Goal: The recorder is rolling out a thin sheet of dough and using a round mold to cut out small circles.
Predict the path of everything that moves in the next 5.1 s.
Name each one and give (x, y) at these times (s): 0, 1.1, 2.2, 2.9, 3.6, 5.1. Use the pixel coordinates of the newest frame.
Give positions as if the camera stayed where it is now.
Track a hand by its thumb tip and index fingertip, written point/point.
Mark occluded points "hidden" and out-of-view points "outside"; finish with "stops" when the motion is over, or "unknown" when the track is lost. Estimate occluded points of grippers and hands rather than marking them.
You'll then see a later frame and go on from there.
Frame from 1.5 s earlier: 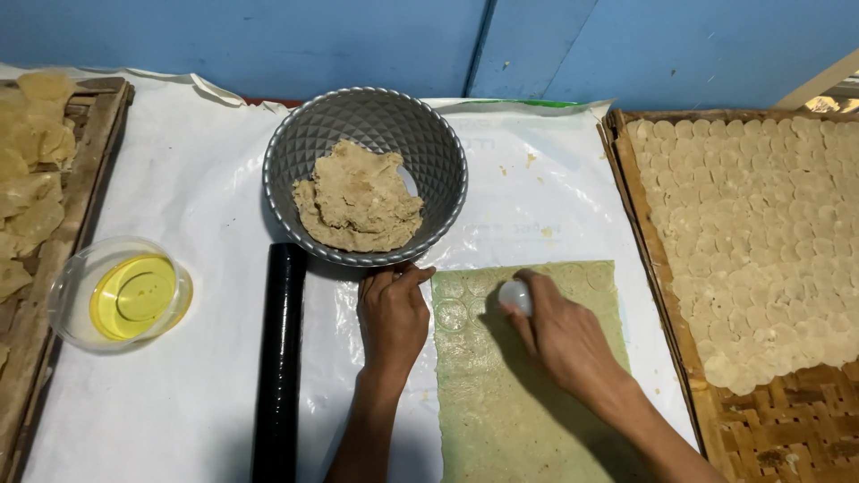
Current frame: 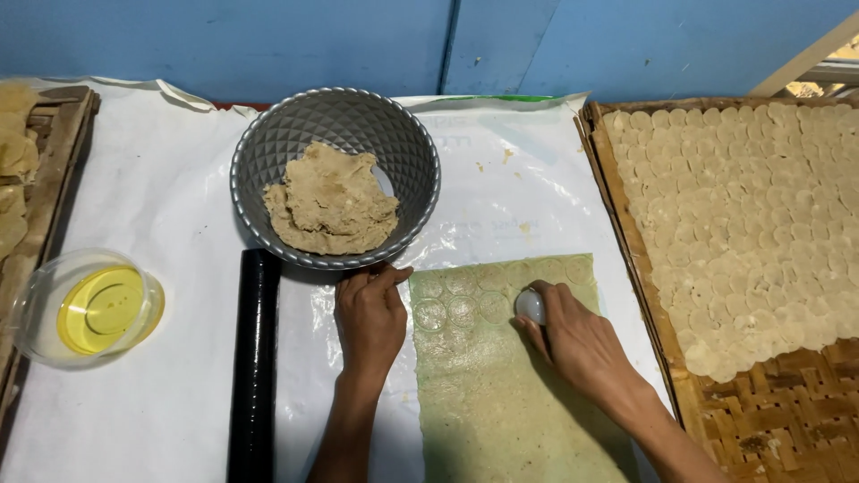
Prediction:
small round white plastic mold: (530, 306) (574, 301) (610, 294) (581, 298) (621, 280) (443, 320)
left hand: (389, 283)/(411, 274) (388, 285)/(412, 274) (388, 284)/(411, 276) (388, 284)/(412, 278) (389, 292)/(408, 284) (405, 279)/(418, 257)
right hand: (525, 314)/(533, 289) (569, 310)/(579, 287) (597, 304)/(616, 284) (575, 301)/(594, 295) (621, 270)/(613, 294) (428, 338)/(451, 299)

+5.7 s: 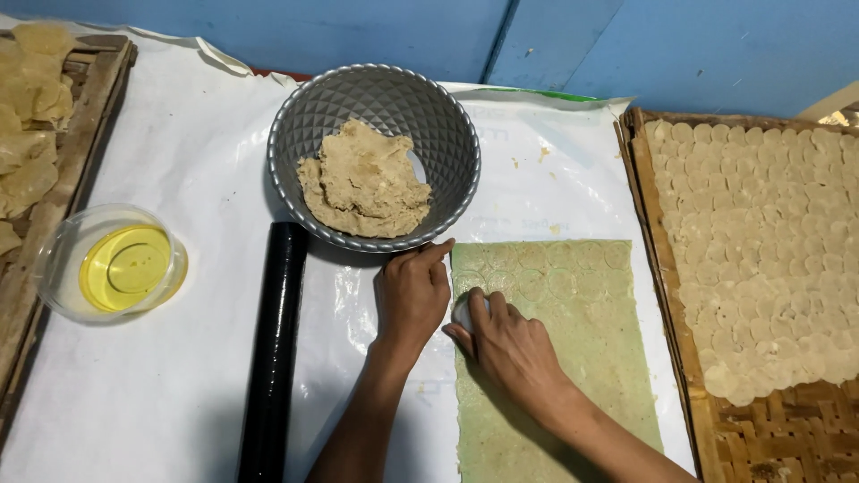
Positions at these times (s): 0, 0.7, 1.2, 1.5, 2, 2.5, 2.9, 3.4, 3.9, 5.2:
small round white plastic mold: (464, 313) (467, 346) (475, 348) (518, 315) (500, 315) (498, 311) (524, 321) (559, 326) (533, 315) (565, 316)
right hand: (449, 322)/(480, 299) (449, 355)/(485, 331) (459, 356)/(477, 327) (503, 331)/(527, 293) (486, 324)/(505, 295) (483, 320)/(507, 302) (513, 325)/(534, 312) (546, 336)/(569, 309) (519, 319)/(540, 304) (550, 320)/(571, 306)

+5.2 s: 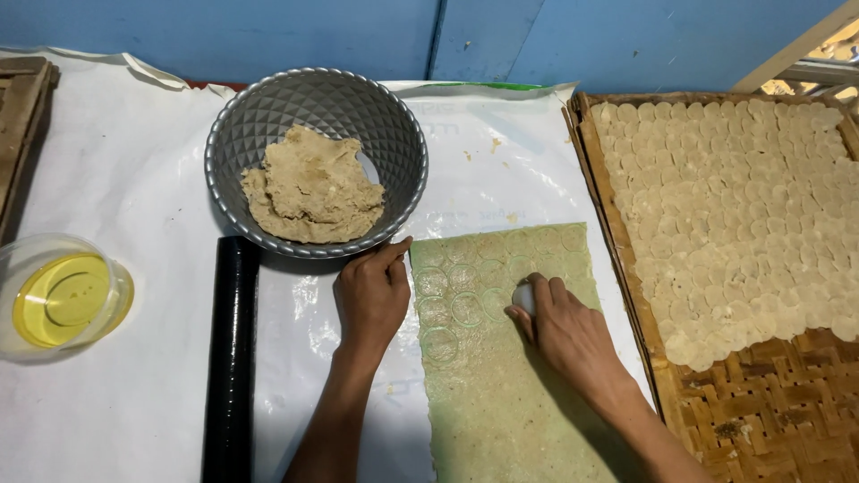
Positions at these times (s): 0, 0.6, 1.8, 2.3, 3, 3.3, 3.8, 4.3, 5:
small round white plastic mold: (525, 298) (531, 297) (553, 296) (597, 306) (582, 292) (585, 289) (603, 256) (599, 229) (476, 321)
green sheet with thin dough: (518, 353) (518, 353) (518, 353) (518, 353) (518, 353) (518, 353) (520, 368) (521, 347) (521, 335)
right hand: (510, 304)/(531, 288) (520, 307)/(530, 292) (543, 302)/(556, 293) (588, 322)/(603, 296) (579, 297)/(592, 290) (574, 299)/(588, 290) (595, 247)/(597, 261) (614, 211)/(585, 237) (460, 337)/(483, 301)

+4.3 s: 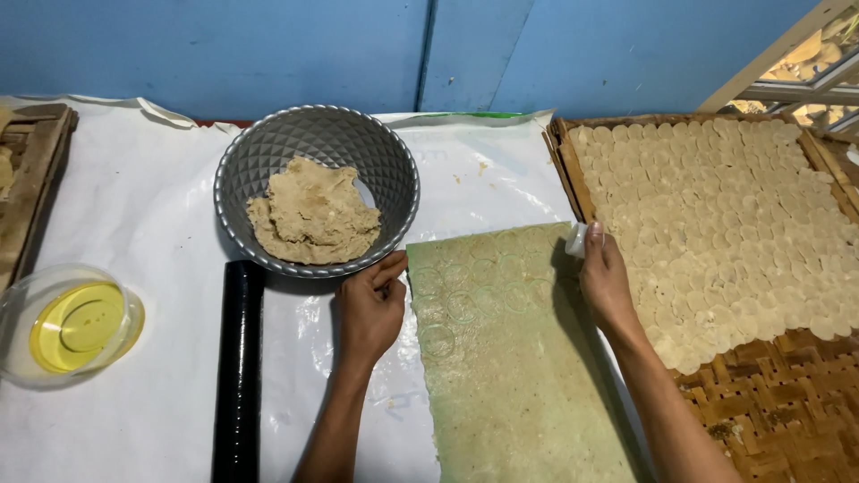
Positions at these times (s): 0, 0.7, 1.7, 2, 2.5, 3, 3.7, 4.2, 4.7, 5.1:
small round white plastic mold: (580, 240) (471, 332) (464, 327) (514, 316) (496, 319) (494, 318) (534, 321) (520, 309) (523, 312) (568, 318)
right hand: (592, 222)/(568, 248) (456, 348)/(476, 313) (448, 333)/(476, 313) (501, 326)/(526, 301) (481, 323)/(506, 306) (480, 324)/(505, 308) (520, 333)/(541, 307) (506, 313)/(531, 306) (512, 322)/(525, 304) (559, 331)/(572, 307)

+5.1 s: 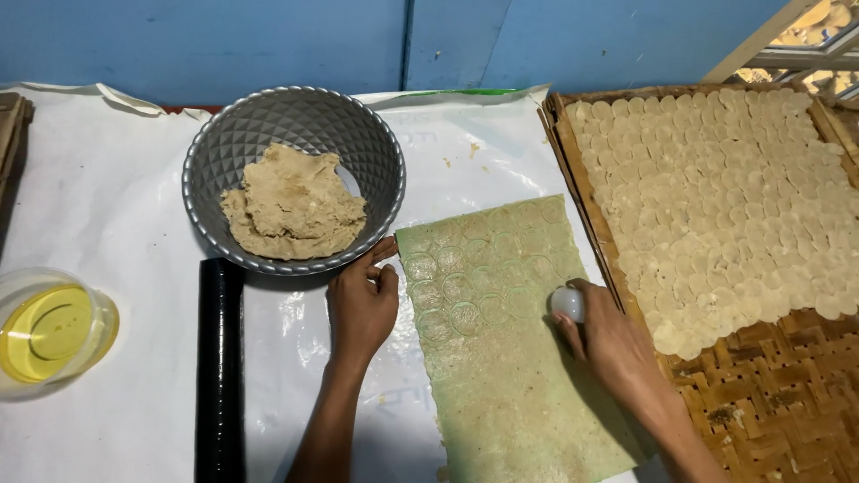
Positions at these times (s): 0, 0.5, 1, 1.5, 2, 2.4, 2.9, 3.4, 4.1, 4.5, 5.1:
small round white plastic mold: (566, 303) (548, 291) (547, 291) (599, 291) (580, 286) (579, 286) (580, 293) (445, 355) (439, 353) (470, 344) (477, 350)
right hand: (558, 317)/(571, 292) (538, 298)/(556, 287) (539, 299)/(559, 288) (585, 308)/(600, 283) (576, 297)/(588, 280) (574, 293)/(586, 284) (570, 307)/(588, 295) (430, 374)/(454, 330) (421, 366)/(451, 340) (453, 358)/(472, 331) (461, 361)/(483, 330)

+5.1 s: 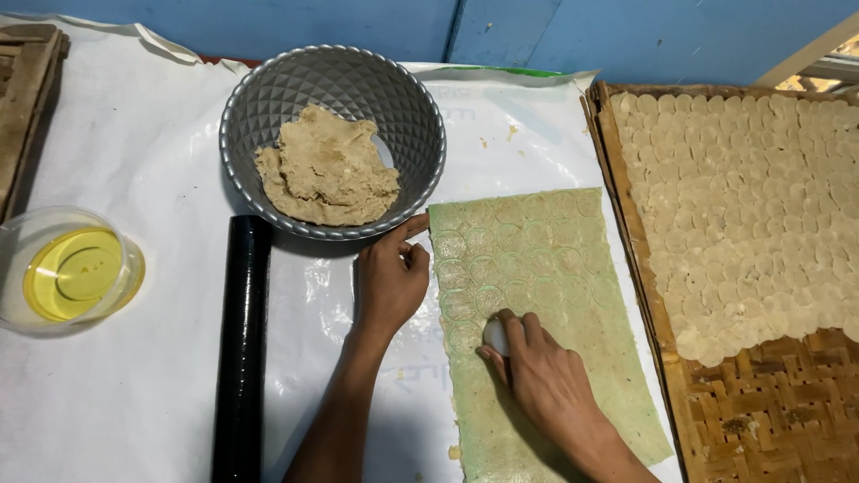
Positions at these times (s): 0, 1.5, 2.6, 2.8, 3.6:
small round white plastic mold: (495, 335) (531, 330) (527, 323) (571, 316) (560, 322)
right hand: (480, 345)/(503, 316) (519, 336)/(540, 311) (515, 326)/(538, 309) (566, 323)/(583, 310) (548, 329)/(571, 310)

